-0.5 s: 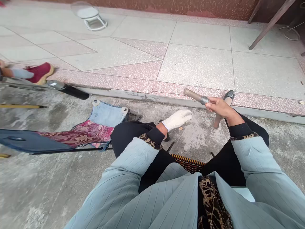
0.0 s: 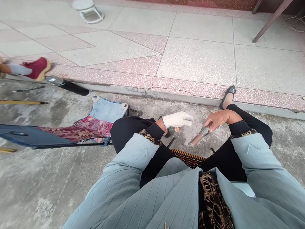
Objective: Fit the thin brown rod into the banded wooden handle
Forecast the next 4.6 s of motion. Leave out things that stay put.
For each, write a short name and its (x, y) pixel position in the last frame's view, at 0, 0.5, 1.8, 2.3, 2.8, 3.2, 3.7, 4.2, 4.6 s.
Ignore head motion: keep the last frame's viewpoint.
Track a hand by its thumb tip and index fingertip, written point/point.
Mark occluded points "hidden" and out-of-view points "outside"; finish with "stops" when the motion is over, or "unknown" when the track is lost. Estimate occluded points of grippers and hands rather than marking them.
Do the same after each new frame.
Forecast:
thick wooden handle with wire band: (205, 131) (203, 96) (206, 92) (197, 101) (188, 105) (195, 98) (199, 94) (200, 106) (208, 87)
thin brown rod: (176, 128) hidden (183, 113) (181, 114) (194, 120) (184, 114) (187, 120) (186, 113) (186, 106)
right hand: (208, 130)/(203, 129) (205, 103)/(203, 103) (209, 95)/(198, 94) (203, 105)/(196, 106) (190, 109)/(189, 110) (196, 103)/(195, 105) (199, 96)/(201, 100) (204, 115)/(201, 115) (210, 89)/(200, 91)

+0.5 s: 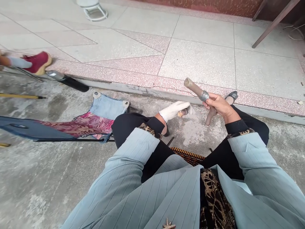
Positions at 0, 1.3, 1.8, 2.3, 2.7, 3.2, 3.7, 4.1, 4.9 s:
thick wooden handle with wire band: (204, 96) (207, 92) (199, 100) (190, 104) (196, 98) (201, 94) (201, 106) (210, 88) (199, 99)
thin brown rod: hidden (184, 112) (182, 113) (194, 119) (185, 113) (187, 119) (187, 112) (188, 106) (189, 113)
right hand: (207, 103)/(204, 103) (211, 95)/(199, 94) (204, 104)/(197, 105) (191, 108)/(190, 109) (198, 102)/(196, 104) (200, 96)/(202, 100) (205, 114)/(202, 114) (212, 90)/(201, 91) (201, 104)/(195, 105)

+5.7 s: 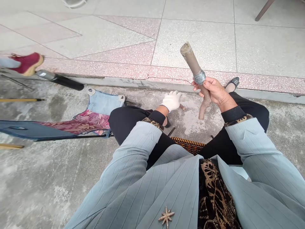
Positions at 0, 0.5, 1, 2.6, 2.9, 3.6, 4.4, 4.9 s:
thick wooden handle with wire band: (199, 78) (201, 78) (200, 86) (206, 76) (194, 109) (200, 84) (202, 91) (204, 83)
thin brown rod: (182, 107) (182, 117) (173, 118) hidden (177, 123) (181, 118) (179, 126) (183, 116)
left hand: (185, 105)/(185, 97) (194, 100)/(194, 103) (194, 99)/(193, 103) (194, 107)/(192, 111) (180, 91)/(179, 93) (195, 103)/(192, 107) (192, 95)/(193, 97) (194, 97)/(194, 97)
right hand: (203, 82)/(194, 83) (200, 81)/(202, 85) (201, 93)/(203, 96) (203, 79)/(205, 83) (198, 106)/(199, 104) (202, 89)/(202, 88) (205, 97)/(204, 98) (205, 87)/(207, 91)

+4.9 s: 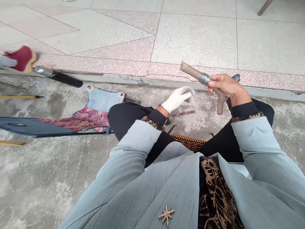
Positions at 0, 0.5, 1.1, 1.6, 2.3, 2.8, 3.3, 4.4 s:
thick wooden handle with wire band: (204, 79) (205, 78) (199, 78) (198, 98) (203, 106) (201, 106) hidden (204, 113)
thin brown rod: (183, 113) (181, 119) (182, 117) (179, 120) (175, 124) (179, 114) (172, 115) (181, 113)
left hand: (194, 93)/(194, 94) (188, 87)/(190, 91) (190, 91)/(190, 91) (193, 100)/(193, 101) (192, 109)/(195, 108) (191, 109)/(197, 109) (186, 100)/(190, 97) (190, 101)/(192, 101)
right hand: (206, 84)/(207, 88) (208, 84)/(207, 87) (197, 82)/(200, 87) (201, 101)/(203, 102) (200, 107)/(210, 106) (199, 106)/(207, 108) unknown

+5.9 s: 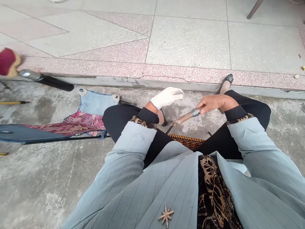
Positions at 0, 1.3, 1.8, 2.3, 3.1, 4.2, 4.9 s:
thick wooden handle with wire band: (195, 113) (213, 71) (206, 94) (219, 70) (208, 75) (206, 105) (204, 103)
thin brown rod: (170, 128) (177, 104) (184, 114) (179, 108) (180, 111) (187, 105) (182, 110)
left hand: (184, 97)/(183, 99) (192, 79)/(190, 84) (193, 86)/(190, 90) (195, 94)/(193, 97) (197, 99)/(195, 102) (194, 90)/(192, 92) (196, 93)/(193, 95)
right hand: (199, 106)/(201, 103) (213, 81)/(213, 82) (208, 98)/(209, 98) (220, 74)/(222, 77) (211, 80)/(212, 83) (213, 105)/(212, 105) (209, 103)/(211, 104)

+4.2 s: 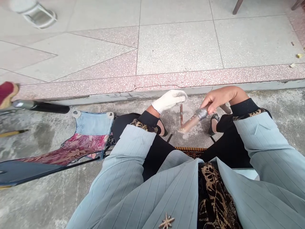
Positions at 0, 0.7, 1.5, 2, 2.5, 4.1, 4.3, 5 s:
thick wooden handle with wire band: (201, 114) (200, 109) (201, 117) (203, 76) (202, 110) hidden (211, 63) hidden
thin brown rod: (182, 115) (177, 122) (178, 124) (185, 122) (179, 117) (181, 119) (182, 121) (185, 120)
left hand: (187, 99)/(186, 101) (189, 102)/(187, 104) (188, 101)/(187, 103) (193, 105)/(191, 108) (185, 96)/(184, 99) (189, 102)/(188, 104) (188, 97)/(187, 101) (191, 100)/(188, 103)
right hand: (208, 113)/(207, 112) (205, 109)/(208, 109) (206, 115)/(206, 109) (201, 80)/(207, 83) (205, 110)/(207, 106) unknown

